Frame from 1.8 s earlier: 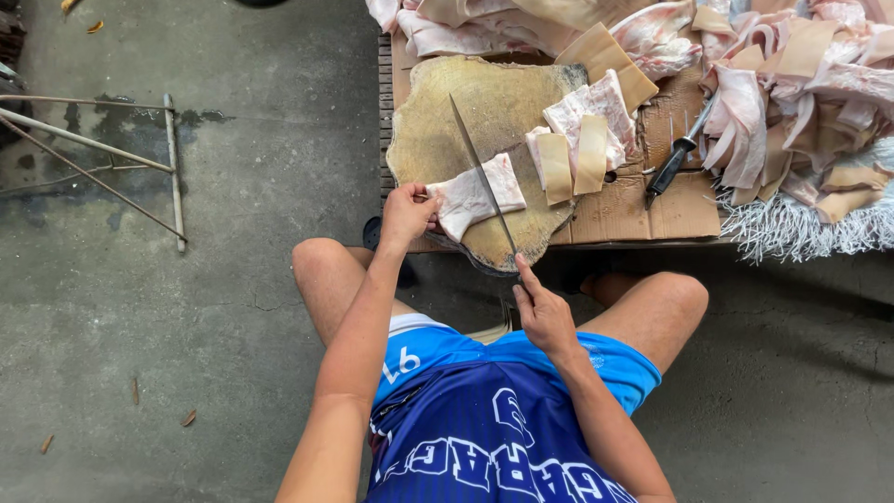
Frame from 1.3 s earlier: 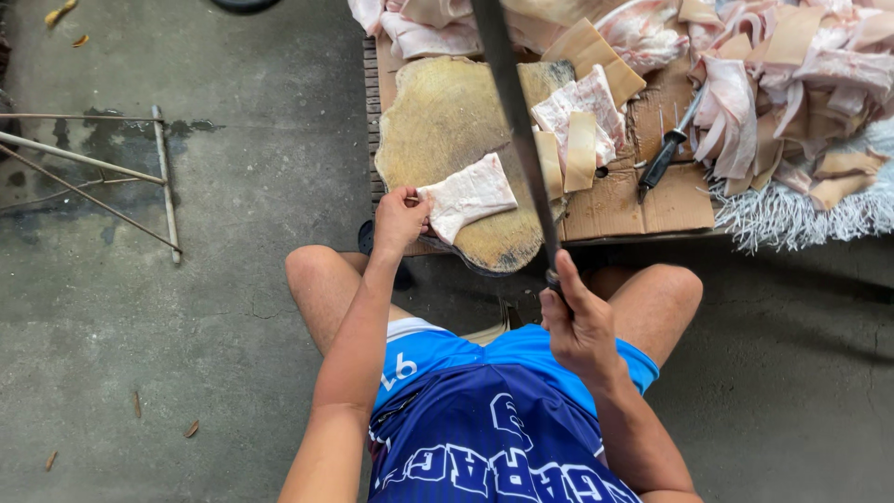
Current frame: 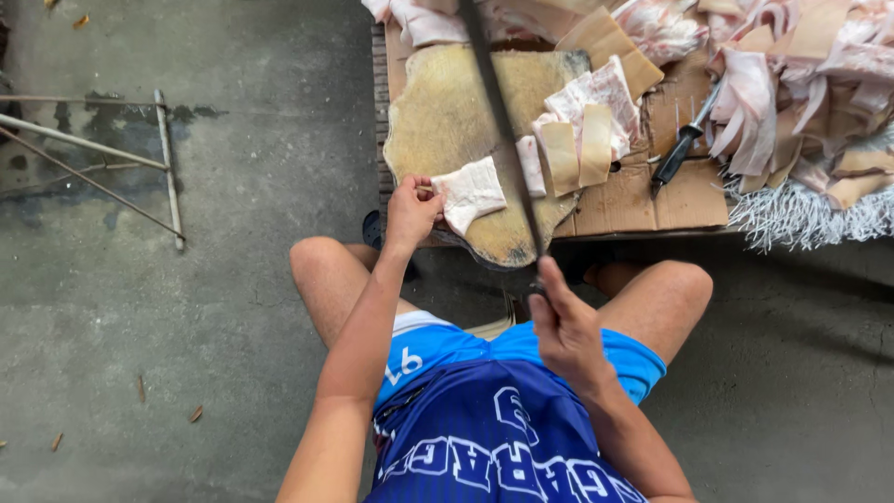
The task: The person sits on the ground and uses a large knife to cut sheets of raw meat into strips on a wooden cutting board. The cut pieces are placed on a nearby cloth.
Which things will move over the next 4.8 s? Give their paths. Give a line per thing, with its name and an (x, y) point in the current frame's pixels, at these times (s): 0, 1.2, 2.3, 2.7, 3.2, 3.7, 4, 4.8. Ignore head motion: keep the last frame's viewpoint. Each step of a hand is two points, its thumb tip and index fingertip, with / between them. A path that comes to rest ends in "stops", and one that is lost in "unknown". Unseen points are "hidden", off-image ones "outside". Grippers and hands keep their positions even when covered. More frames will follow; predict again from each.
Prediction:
large knife: (506, 140) (521, 138) (504, 198) (538, 189) (535, 189) (480, 194) (547, 166) (465, 150)
small white pork skin piece: (468, 193) (468, 209) (488, 191) (485, 203) (465, 211) stops
left hand: (443, 196)/(433, 185) (445, 198)/(431, 185) (486, 153)/(488, 139) (468, 198)/(478, 184) (446, 207)/(443, 194) (446, 211)/(438, 206) (445, 215)/(434, 197) (445, 226)/(436, 217)
right hand: (534, 303)/(550, 265) (535, 295)/(551, 254) (516, 277)/(526, 238) (547, 271)/(554, 239) (535, 281)/(540, 262) (512, 272)/(520, 232) (545, 271)/(565, 227) (499, 294)/(505, 257)

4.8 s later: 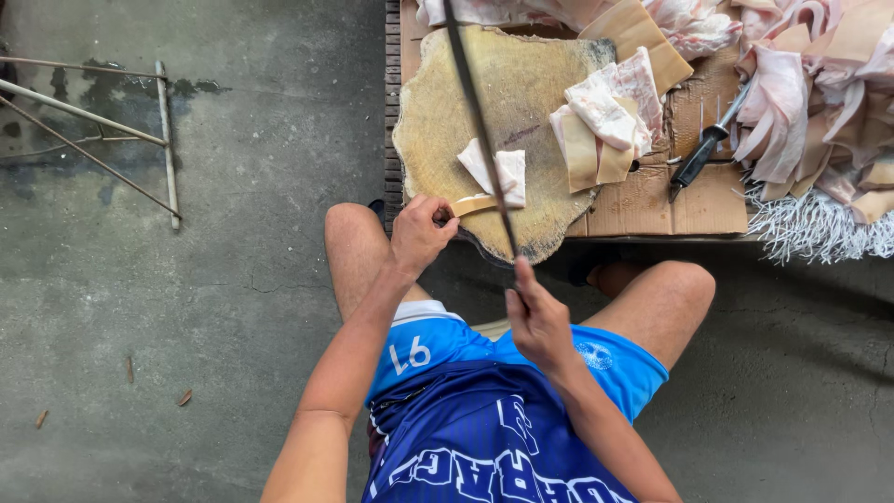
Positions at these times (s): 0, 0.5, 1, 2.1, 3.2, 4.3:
large knife: (485, 142) (589, 158) (684, 197) (689, 201) (671, 211) (764, 233)
small white pork skin piece: (474, 205) (490, 197) (547, 134) hidden hidden hidden
bunch of cut pork skin pieces: (608, 122) (608, 122) (608, 122) (599, 160) (721, 86) outside
left hand: (456, 219)/(448, 210) (497, 183)/(456, 159) (540, 155)/(530, 124) (556, 183)/(631, 187) (796, 92)/(778, 71) (677, 169)/(706, 146)
right hand: (509, 294)/(518, 257) (567, 288)/(598, 249) (642, 297)/(676, 268) (647, 281)/(676, 256) (639, 275)/(665, 250) (677, 303)/(724, 290)

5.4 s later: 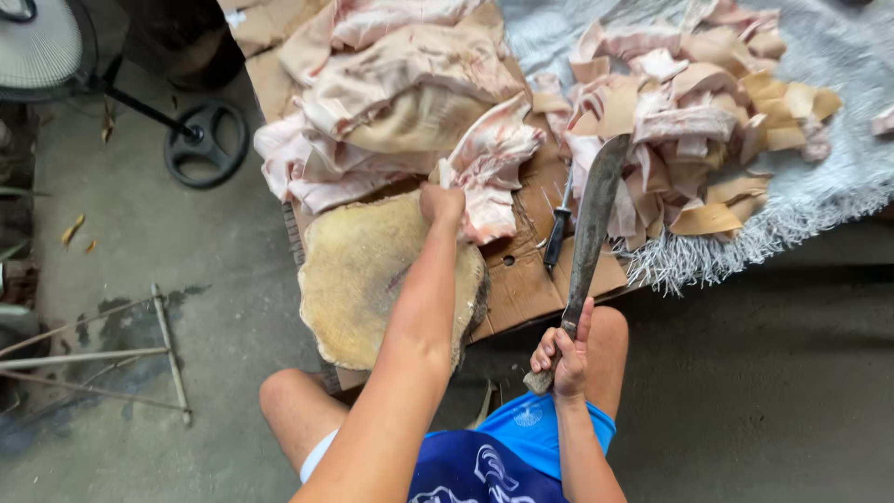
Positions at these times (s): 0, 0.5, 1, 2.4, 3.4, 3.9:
large knife: (588, 249) (561, 256) (441, 295) (405, 301) (444, 244) (435, 280)
pink and white pork skin sheet: (487, 168) (425, 231) (390, 317) (375, 311) (344, 332) (334, 342)
left hand: (455, 183)/(434, 181) (368, 261)/(368, 232) (352, 316)/(357, 311) (337, 319)/(341, 311) (334, 316)/(330, 298) (377, 350)/(364, 340)
right hand: (557, 332)/(587, 299) (553, 338)/(575, 298) (473, 372)/(473, 333) (464, 386)/(458, 345) (478, 329)/(478, 291) (473, 367)/(477, 327)

